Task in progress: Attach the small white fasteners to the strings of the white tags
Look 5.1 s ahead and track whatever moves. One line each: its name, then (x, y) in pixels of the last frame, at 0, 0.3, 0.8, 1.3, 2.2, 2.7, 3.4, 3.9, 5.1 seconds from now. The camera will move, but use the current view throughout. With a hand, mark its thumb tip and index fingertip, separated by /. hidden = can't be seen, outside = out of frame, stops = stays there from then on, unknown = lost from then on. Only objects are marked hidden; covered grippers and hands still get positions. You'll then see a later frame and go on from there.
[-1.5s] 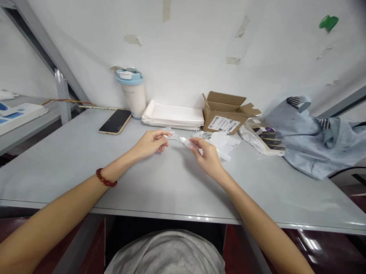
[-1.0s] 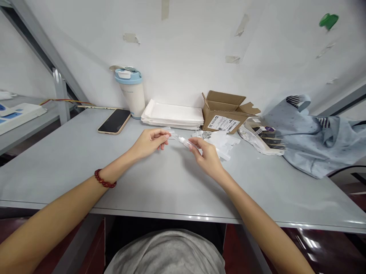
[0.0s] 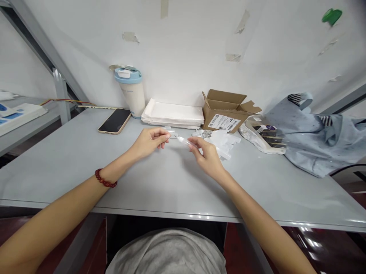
white plastic tag with metal ring: (185, 142) (184, 142) (183, 143) (183, 143) (181, 147) (181, 149) (181, 146) (182, 150) (182, 150)
left hand: (171, 136)/(170, 138) (172, 138)/(171, 140) (172, 137)/(172, 140) (172, 138)/(172, 140) (175, 145)/(173, 147) (174, 145)/(173, 149) (174, 144)/(170, 150) (175, 149)/(171, 155) (175, 149)/(171, 156)
right hand: (190, 146)/(186, 142) (189, 146)/(184, 143) (188, 147)/(184, 143) (188, 147)/(184, 143) (187, 150)/(182, 146) stops

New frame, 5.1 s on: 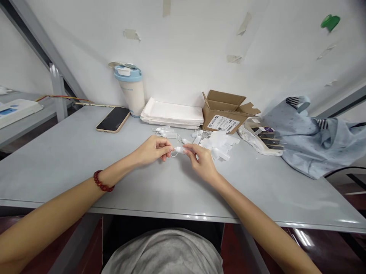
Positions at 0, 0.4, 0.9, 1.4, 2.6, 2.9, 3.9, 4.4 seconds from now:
white plastic tag with metal ring: (181, 150) (176, 142) (169, 136) stops
white plastic tag with metal ring: (186, 142) (186, 142) (185, 143) (187, 143) (186, 147) (187, 146) (185, 152) (187, 149)
left hand: (175, 149)/(170, 156) (168, 139)/(166, 144) (159, 130)/(160, 127) (169, 143)/(172, 140) (177, 144)/(174, 150) (178, 145)/(174, 151) (181, 152)/(176, 157) (179, 143)/(177, 152)
right hand: (186, 150)/(181, 148) (182, 153)/(181, 142) (188, 152)/(182, 148) (192, 140)/(189, 144) (190, 141)/(188, 149) (191, 140)/(190, 150) (190, 146)/(188, 155) (191, 143)/(189, 152)

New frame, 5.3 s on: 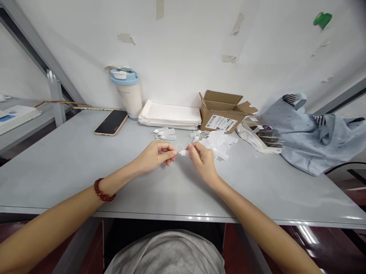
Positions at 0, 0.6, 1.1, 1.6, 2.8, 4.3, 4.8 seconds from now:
white plastic tag with metal ring: (185, 153) (186, 149) (185, 152) (181, 152) (177, 148) (172, 142) (173, 141)
white plastic tag with metal ring: hidden hidden hidden hidden (195, 140) (184, 146) (184, 144)
left hand: (179, 153)/(176, 158) (177, 147)/(174, 157) (178, 151)/(175, 159) (176, 151)/(174, 157) (162, 140)/(161, 145) (169, 141)/(171, 139) (171, 146)/(169, 150)
right hand: (190, 146)/(187, 154) (190, 142)/(188, 151) (189, 144)/(187, 154) (186, 145)/(186, 155) (193, 149)/(192, 148) (186, 146)/(185, 144) (188, 145)/(186, 144)

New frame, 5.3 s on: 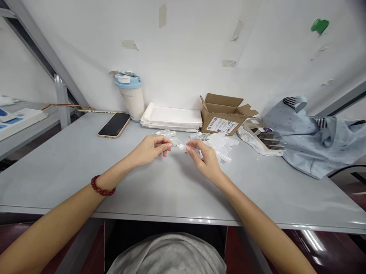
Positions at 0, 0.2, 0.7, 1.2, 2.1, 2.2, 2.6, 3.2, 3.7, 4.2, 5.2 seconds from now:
white plastic tag with metal ring: (185, 148) (184, 148) (183, 149) (181, 154) (183, 149) (183, 150) (181, 153) (181, 153) (183, 149) (182, 150) (181, 153)
left hand: (173, 145)/(172, 149) (173, 145)/(172, 149) (173, 147)/(172, 150) (172, 153)/(172, 157) (175, 146)/(171, 152) (176, 147)/(172, 153) (177, 150)/(173, 156) (176, 151)/(173, 157) (174, 145)/(172, 152) (175, 148)/(171, 155) (175, 151)/(172, 159)
right hand: (188, 149)/(187, 147) (188, 148)/(186, 147) (187, 149)/(185, 150) (184, 153)/(182, 155) (185, 151)/(181, 147) (186, 152)/(181, 148) (186, 155)/(181, 152) (185, 155)/(180, 152) (185, 152)/(182, 148) (185, 152)/(182, 148) (184, 155)/(180, 152)

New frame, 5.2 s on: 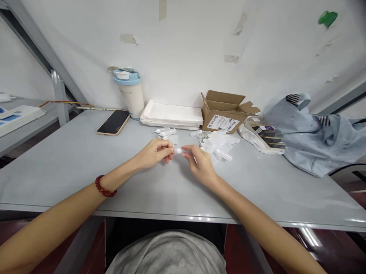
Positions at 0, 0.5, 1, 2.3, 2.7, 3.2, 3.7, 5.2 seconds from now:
white plastic tag with metal ring: (181, 151) (172, 145) (174, 151) stops
white plastic tag with metal ring: hidden hidden (204, 145) (187, 147) (187, 151) (188, 152) (188, 151) (186, 154)
left hand: (175, 150)/(172, 157) (163, 143)/(160, 149) (157, 141)/(157, 146) (174, 144)/(174, 146) (176, 148)/(177, 152) (178, 148)/(177, 153) (178, 148)/(178, 153) (181, 152)/(180, 159)
right hand: (185, 153)/(180, 150) (203, 144)/(200, 141) (206, 147)/(206, 145) (194, 143)/(187, 142) (193, 142)/(188, 143) (194, 141)/(188, 142) (193, 142)/(187, 143) (193, 145)/(187, 144)

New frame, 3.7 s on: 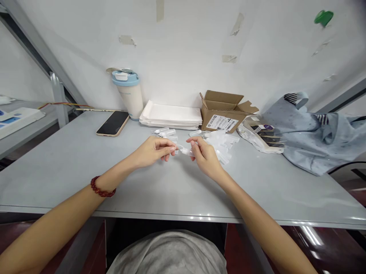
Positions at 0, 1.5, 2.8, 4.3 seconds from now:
white plastic tag with metal ring: (187, 151) (186, 154) (187, 157) (186, 159)
left hand: (177, 148)/(177, 153) (180, 152)/(180, 159) (178, 158)/(181, 159) (180, 160)/(181, 164)

